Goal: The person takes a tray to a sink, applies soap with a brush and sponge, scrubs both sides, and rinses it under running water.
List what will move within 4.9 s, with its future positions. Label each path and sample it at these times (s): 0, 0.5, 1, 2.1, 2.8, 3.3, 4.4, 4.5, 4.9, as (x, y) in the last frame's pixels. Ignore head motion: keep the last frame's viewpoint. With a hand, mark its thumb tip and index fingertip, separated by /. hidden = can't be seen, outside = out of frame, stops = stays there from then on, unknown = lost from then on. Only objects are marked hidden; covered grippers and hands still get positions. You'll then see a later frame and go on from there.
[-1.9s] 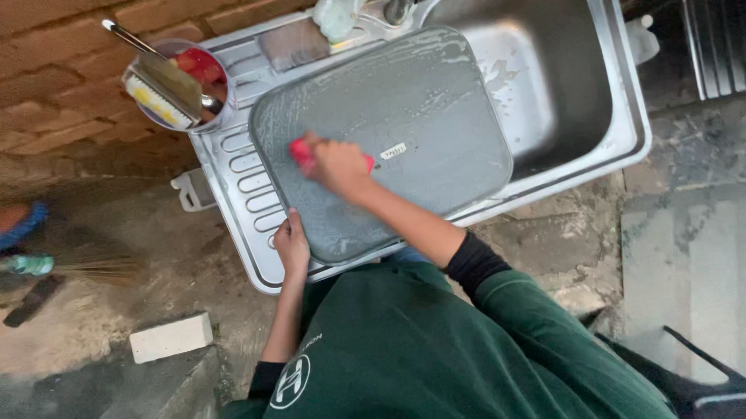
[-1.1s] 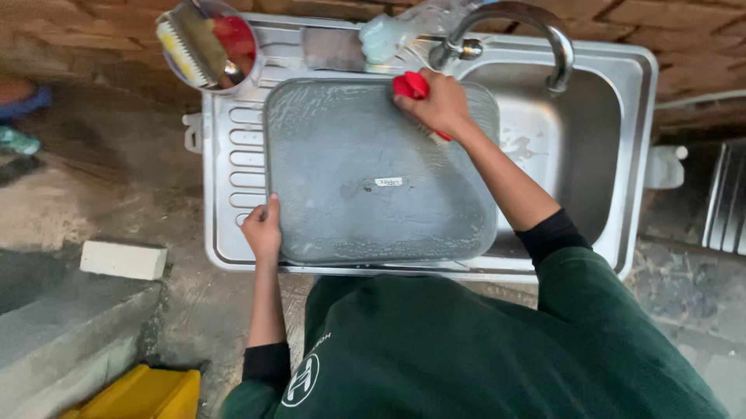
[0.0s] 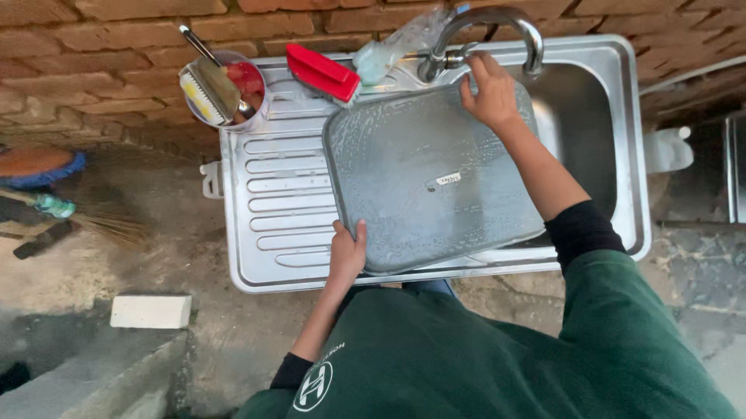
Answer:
rectangular tray, grey and dark brown: (434, 172) (481, 159) (483, 148) (477, 154) (592, 153) (602, 125) (530, 142) (525, 147) (481, 141)
left hand: (362, 216)/(343, 219) (407, 193)/(383, 203) (408, 181)/(382, 182) (403, 185)/(384, 187) (466, 165)/(450, 167) (482, 122)/(469, 134) (459, 138)/(438, 135) (451, 149)/(429, 146) (410, 168)/(394, 167)
right hand: (466, 72)/(465, 47) (478, 99)/(475, 67) (494, 75)/(474, 80) (567, 129)/(562, 141) (731, 138)/(715, 145) (733, 141)/(716, 145) (622, 158)/(610, 172) (620, 158)/(608, 171) (582, 127)/(572, 139)

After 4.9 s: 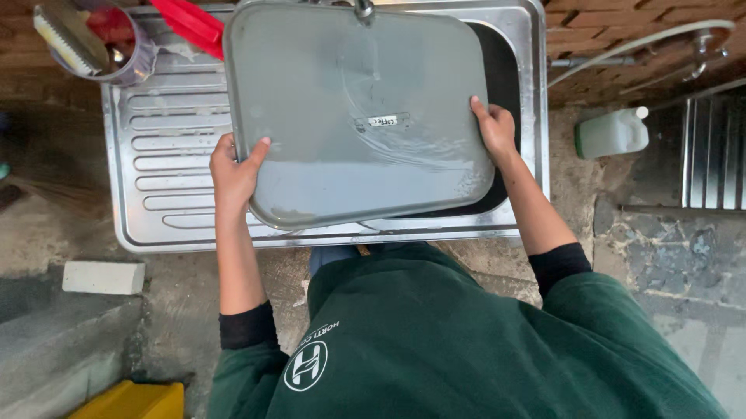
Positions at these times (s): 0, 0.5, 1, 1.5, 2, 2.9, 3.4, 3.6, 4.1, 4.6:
rectangular tray, grey and dark brown: (359, 114) (312, 123) (339, 105) (461, 98) (573, 103) (493, 149) (434, 146) (391, 148) (330, 134) (443, 94)
left hand: (267, 142)/(255, 141) (222, 167)/(210, 161) (250, 156)/(236, 151) (340, 141)/(334, 142) (394, 82)/(410, 79) (368, 107)/(366, 95) (317, 131)/(319, 114) (273, 151)/(266, 128) (216, 165)/(193, 137) (319, 129)/(302, 111)
right hand: (475, 101)/(474, 114) (425, 104)/(427, 107) (459, 83)/(456, 89) (591, 73)/(591, 78) outside/(738, 154) (639, 146)/(619, 145) (556, 138)/(558, 141) (503, 124)/(498, 131) (454, 92)/(450, 106) (585, 56)/(580, 71)

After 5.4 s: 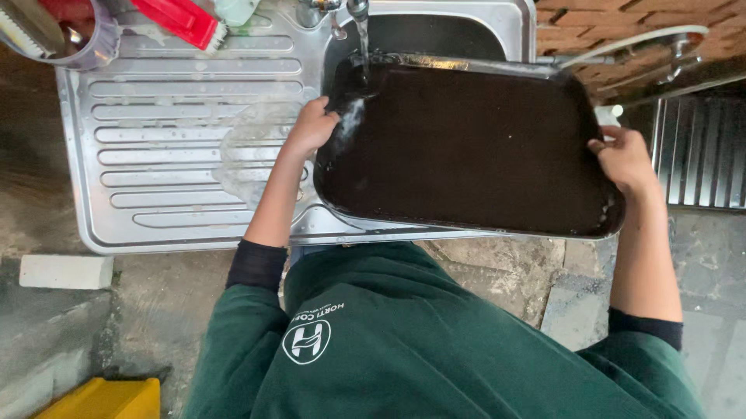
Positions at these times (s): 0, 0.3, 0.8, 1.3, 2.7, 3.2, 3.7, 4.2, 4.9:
rectangular tray, grey and dark brown: (469, 145) (383, 134) (287, 137) (280, 142) (292, 137) (290, 132) (289, 130) (286, 138) (282, 128)
red scrub brush: (181, 19) (181, 19) (181, 19) (162, 19) (387, 59) (302, 93) (325, 91) (318, 90) (187, 64)
left hand: (337, 111)/(330, 94) (261, 120)/(260, 99) (172, 144)/(158, 134) (173, 150)/(156, 135) (187, 148)/(171, 133) (185, 144)/(169, 129) (186, 144)/(171, 130) (184, 146)/(168, 129) (182, 140)/(161, 121)
right hand: (591, 140)/(592, 131) (510, 131)/(513, 116) (384, 116)/(409, 87) (162, 23)/(164, 4) (370, 67)/(401, 31) (303, 113)/(321, 70) (328, 113)/(340, 67) (317, 109)/(330, 60) (193, 88)/(186, 32)

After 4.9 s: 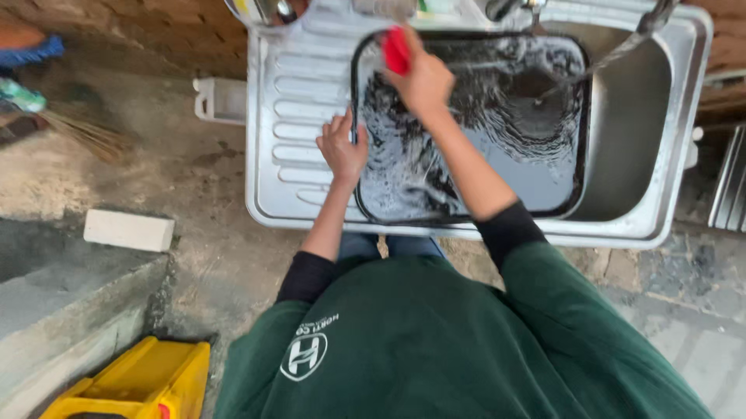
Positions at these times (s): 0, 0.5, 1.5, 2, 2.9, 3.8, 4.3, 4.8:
red scrub brush: (400, 56) (382, 61) (555, 89) (535, 75) (515, 73) (444, 73) (526, 91) (518, 147)
left hand: (362, 127)/(349, 107) (353, 120)/(350, 109) (365, 123)/(365, 110) (367, 121)/(362, 100) (365, 124)/(358, 100) (369, 121)/(363, 98) (369, 121)/(363, 97) (375, 115)/(370, 94)
right hand: (386, 78)/(409, 25) (369, 78)/(385, 25) (532, 96)/(590, 66) (508, 83)/(558, 49) (492, 84)/(538, 49) (427, 90)/(460, 52) (500, 99)/(551, 75) (496, 154)/(539, 130)

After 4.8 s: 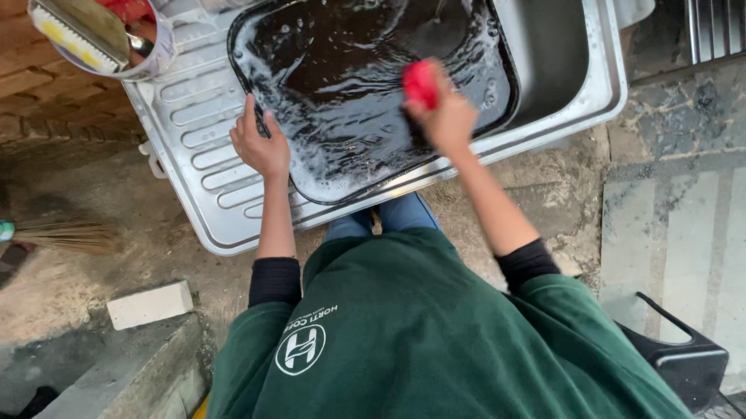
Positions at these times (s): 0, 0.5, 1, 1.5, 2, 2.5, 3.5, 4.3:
rectangular tray, grey and dark brown: (373, 79) (379, 79) (378, 71) (379, 66) (381, 62) stops
red scrub brush: (423, 90) (323, 130) (496, 22) outside outside (330, 54) (270, 13) outside
left hand: (268, 114)/(250, 95) (271, 113)/(252, 93) (275, 109)/(252, 92) (278, 111)/(244, 90) (282, 104)/(250, 85) (311, 109)/(282, 76) (261, 99)/(249, 83) (261, 96)/(252, 84)
right hand: (406, 105)/(436, 64) (316, 150)/(325, 102) (466, 29)/outside outside (425, 16)/outside (324, 71)/(329, 11) (253, 40)/outside (406, 6)/outside

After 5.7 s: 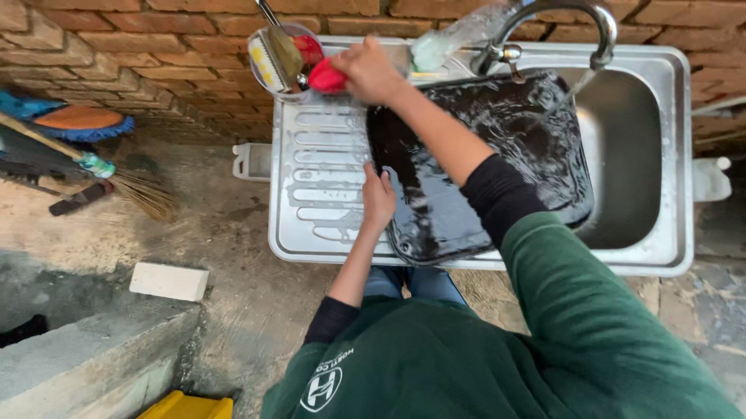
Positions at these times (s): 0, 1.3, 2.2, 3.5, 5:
rectangular tray, grey and dark brown: (480, 165) (528, 179) (698, 140) (624, 137) (480, 150)
red scrub brush: (333, 77) (331, 133) stops
left hand: (384, 171)/(371, 161) (422, 157)/(418, 149) (541, 102)/(532, 83) (513, 106)/(513, 81) (450, 159)/(427, 123)
right hand: (347, 84)/(335, 61) (629, 164)/(627, 169) outside (722, 175)/(714, 185) (552, 147)/(567, 125)

